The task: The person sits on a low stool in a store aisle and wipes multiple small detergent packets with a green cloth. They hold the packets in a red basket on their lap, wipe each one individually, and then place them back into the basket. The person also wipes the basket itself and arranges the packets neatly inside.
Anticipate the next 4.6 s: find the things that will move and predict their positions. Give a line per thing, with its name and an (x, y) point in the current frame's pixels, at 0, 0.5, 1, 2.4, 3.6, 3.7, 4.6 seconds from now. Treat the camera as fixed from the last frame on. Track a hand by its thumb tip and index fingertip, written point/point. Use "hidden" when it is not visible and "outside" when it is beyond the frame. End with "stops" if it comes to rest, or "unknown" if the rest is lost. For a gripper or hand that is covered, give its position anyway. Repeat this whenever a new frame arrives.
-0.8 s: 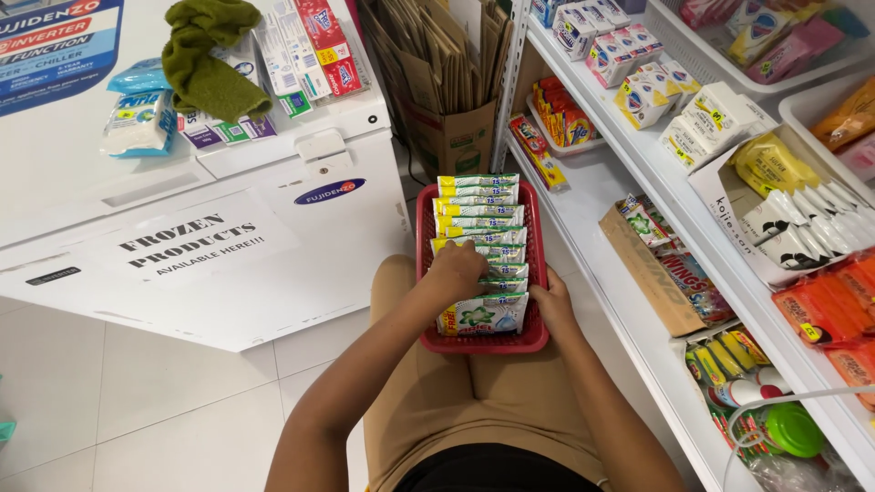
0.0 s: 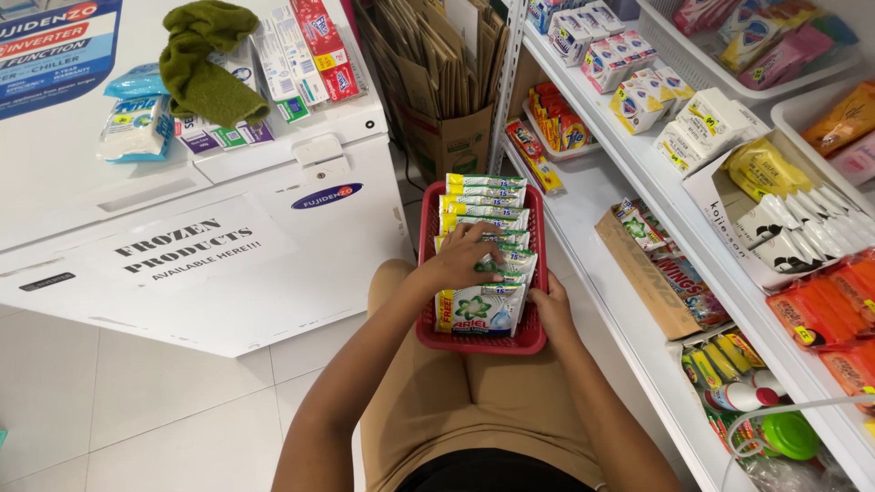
red basket of Ariel detergent packets: (483, 267) (488, 246) (562, 161) (577, 149) (581, 158) (578, 161) (587, 161)
left hand: (500, 277)/(495, 263) (503, 254)/(506, 221) (491, 198)/(486, 176) (514, 193)/(513, 181) (581, 208)/(562, 200) (576, 216)/(563, 203) (530, 224)/(549, 206)
right hand: (531, 298)/(528, 268) (532, 291)/(532, 262) (586, 225)/(590, 208) (597, 198)/(627, 189) (580, 206)/(593, 207) (565, 212)/(579, 206) (583, 222)/(582, 208)

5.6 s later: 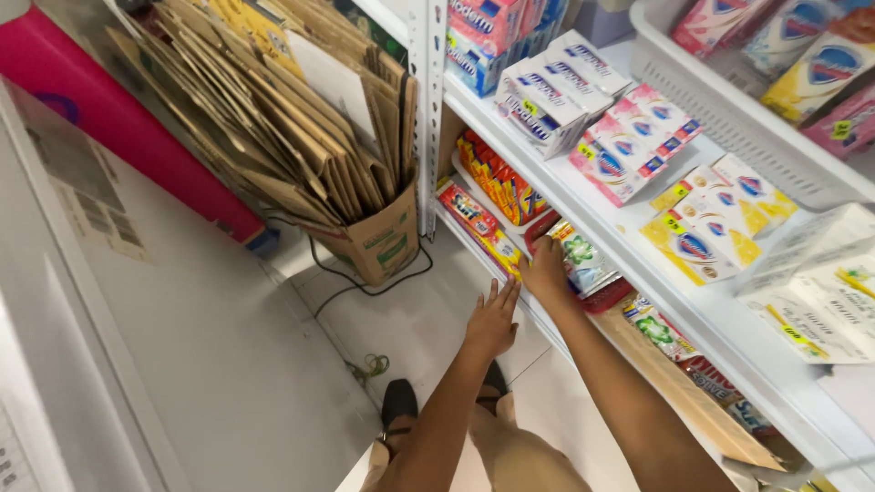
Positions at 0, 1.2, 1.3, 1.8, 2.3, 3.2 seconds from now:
red basket of Ariel detergent packets: (580, 264) (572, 227) stops
white basket of orange Tide packets: (498, 182) (481, 162) (482, 160) (487, 154) (489, 147) (472, 141)
left hand: (514, 326)/(518, 283) (502, 335)/(499, 315) (504, 334)/(502, 315) (510, 330)/(507, 316) (509, 334)/(507, 324) (509, 332)/(507, 323)
right hand: (521, 257)/(535, 245) (511, 204)/(518, 206) (513, 203)/(510, 208) (532, 190)/(532, 203) (526, 189)/(535, 186) (516, 189)/(516, 187)

